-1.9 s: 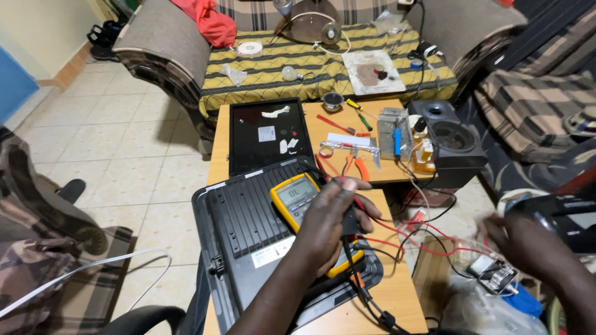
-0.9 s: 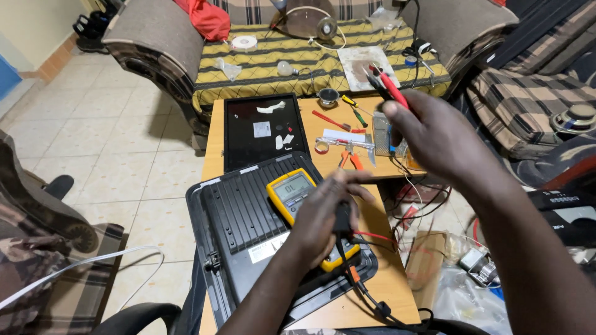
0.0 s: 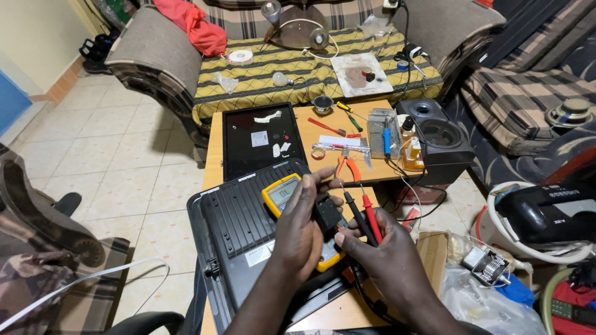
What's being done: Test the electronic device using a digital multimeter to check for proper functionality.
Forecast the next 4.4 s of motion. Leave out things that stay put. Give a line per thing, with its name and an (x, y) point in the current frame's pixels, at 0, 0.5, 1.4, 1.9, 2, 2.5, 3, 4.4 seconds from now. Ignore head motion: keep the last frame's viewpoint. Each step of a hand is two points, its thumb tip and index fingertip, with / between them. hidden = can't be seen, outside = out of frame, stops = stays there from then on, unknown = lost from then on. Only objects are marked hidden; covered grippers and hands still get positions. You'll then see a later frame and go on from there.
black power plug with cord: (327, 214) (332, 212) (331, 214) (331, 219) (330, 221) (328, 230) stops
red multimeter probe: (372, 218) (371, 217) (366, 220) (369, 205) (368, 206) (350, 223) (352, 222) (359, 222)
black multimeter probe: (359, 217) (358, 217) (339, 218) (351, 227) (350, 229) (336, 232) stops
left hand: (306, 178)/(334, 170) (321, 207)/(332, 192) (319, 204)/(332, 195) (323, 205)/(334, 199) (322, 207)/(333, 201) (318, 220)/(327, 212) stops
right hand: (337, 236)/(346, 225) (342, 236)/(348, 226) (352, 221)/(351, 234) (364, 215)/(362, 193) (364, 212)/(357, 200) (345, 228)/(341, 214) (347, 225)/(344, 219) (347, 222)/(338, 218)

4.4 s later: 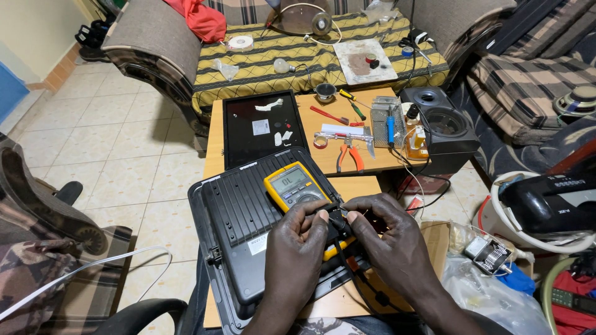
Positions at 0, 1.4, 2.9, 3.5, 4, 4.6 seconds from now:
red multimeter probe: (363, 216) hidden (369, 232) (367, 250) (388, 228) (347, 221)
black multimeter probe: (341, 226) hidden (341, 220) (361, 231) (372, 215) (376, 195)
left hand: (325, 216)/(333, 206) (326, 217)/(333, 206) (315, 210)/(326, 201) (308, 210)/(313, 205) (306, 212)/(315, 212) (311, 212)/(319, 202)
right hand: (351, 215)/(342, 211) (345, 227)/(340, 217) (343, 231)/(348, 226) (339, 237)/(348, 237) (403, 205)/(351, 206) (350, 224)/(338, 210)

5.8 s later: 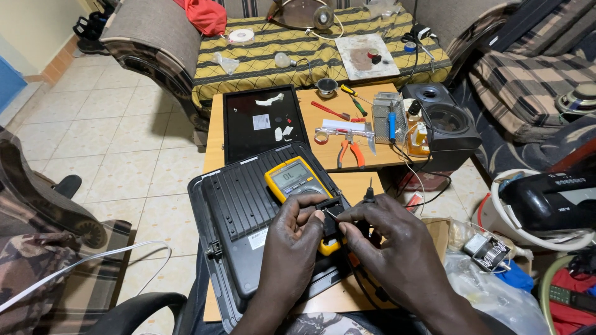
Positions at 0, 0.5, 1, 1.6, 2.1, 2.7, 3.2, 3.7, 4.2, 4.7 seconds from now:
red multimeter probe: hidden (364, 228) (364, 221) (359, 223) (383, 211) hidden hidden hidden (354, 224) (349, 222)
black multimeter probe: (369, 197) (369, 197) (376, 192) (371, 191) (373, 196) (376, 202) (365, 217) (369, 217) (374, 217) (379, 217)
left hand: (321, 214)/(328, 201) (328, 215)/(332, 200) (337, 220)/(342, 197) (337, 220)/(342, 198) (326, 214)/(331, 199) (326, 211)/(333, 202) (327, 214)/(337, 204) (334, 210)/(335, 205) stops
right hand: (345, 229)/(340, 219) (342, 225)/(339, 206) (350, 215)/(350, 207) (346, 220)/(352, 217) (366, 204)/(354, 184) (357, 210)/(356, 208) (348, 223)/(343, 213) (346, 228)/(342, 214) (367, 208)/(355, 181) (354, 212)/(351, 206)

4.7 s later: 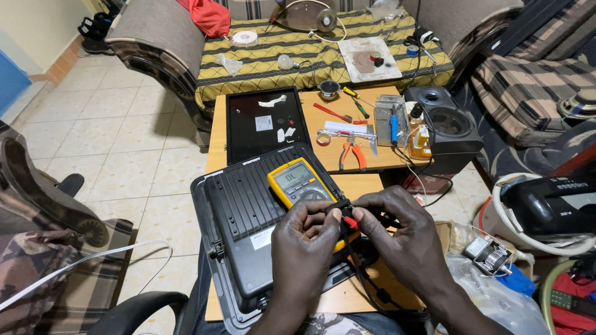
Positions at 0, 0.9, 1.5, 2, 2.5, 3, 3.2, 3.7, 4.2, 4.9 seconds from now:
black power plug with cord: (345, 220) (344, 220) (330, 245) stops
red multimeter probe: (352, 223) (354, 225) (358, 267) (352, 267) (352, 270) (353, 271) (354, 271) (356, 277) stops
black multimeter probe: (382, 219) (385, 215) (389, 211) (337, 194) (323, 193) (317, 194) (334, 189) (345, 198) hidden hidden
left hand: (339, 213)/(337, 208) (338, 212)/(337, 207) (325, 243)/(326, 236) (323, 245)/(325, 239) (321, 246)/(324, 239) (320, 246)/(323, 239) (323, 246)/(324, 241) stops
right hand: (357, 213)/(354, 207) (360, 208)/(355, 200) (366, 201)/(360, 204) (314, 199)/(339, 211) (312, 206)/(324, 204) (310, 204)/(311, 196) (311, 194)/(321, 189) (332, 200)/(331, 188) (335, 207)/(316, 187) (332, 206)/(318, 189)

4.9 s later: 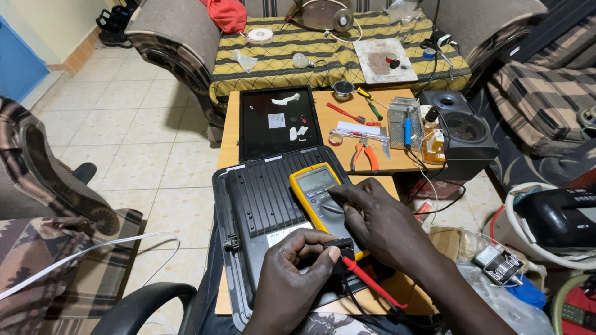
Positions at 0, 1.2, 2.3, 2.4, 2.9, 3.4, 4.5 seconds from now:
red multimeter probe: (368, 279) (368, 278) (367, 275) (367, 274) (353, 260) stops
black multimeter probe: hidden hidden (368, 202) (393, 213) (383, 244) stops
right hand: (346, 207)/(331, 190) (348, 208)/(328, 187) (358, 200)/(350, 172) (364, 203)/(362, 198) (356, 247)/(356, 235) (354, 242)/(355, 241) (353, 240)/(355, 243)

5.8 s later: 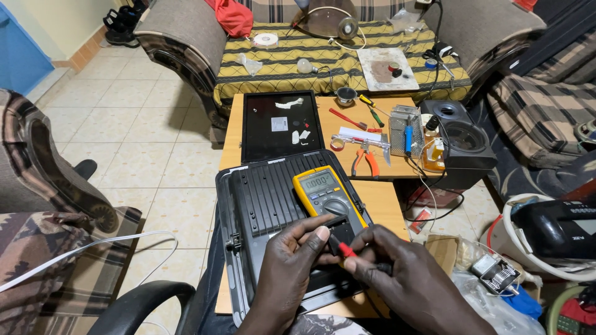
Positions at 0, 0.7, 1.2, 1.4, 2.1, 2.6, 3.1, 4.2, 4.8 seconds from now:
black power plug with cord: (337, 234) (339, 237) (341, 237) (341, 239) (342, 240) (342, 239) (342, 239) (338, 243) (337, 257)
red multimeter probe: (348, 251) (353, 244) (353, 245) (351, 243) (352, 245) (352, 246) (353, 246) (406, 214) (349, 196)
black multimeter probe: (379, 256) (389, 253) (388, 253) (392, 245) (382, 241) (383, 241) (385, 242) (416, 219) (348, 202)
left hand: (327, 231)/(336, 216) (329, 231)/(340, 219) (339, 231)/(338, 223) (338, 230)/(338, 222) (340, 232)/(340, 223) (340, 233)/(339, 224) (340, 233)/(340, 223) (329, 232)/(333, 229) (329, 245)/(330, 241)
right hand: (346, 264)/(352, 259) (352, 253)/(361, 253) (352, 256)/(362, 256) (353, 249)/(369, 248) (359, 237)/(352, 221) (359, 234)/(356, 229) (361, 234)/(355, 226) (392, 216)/(381, 214) (333, 209)/(343, 202)

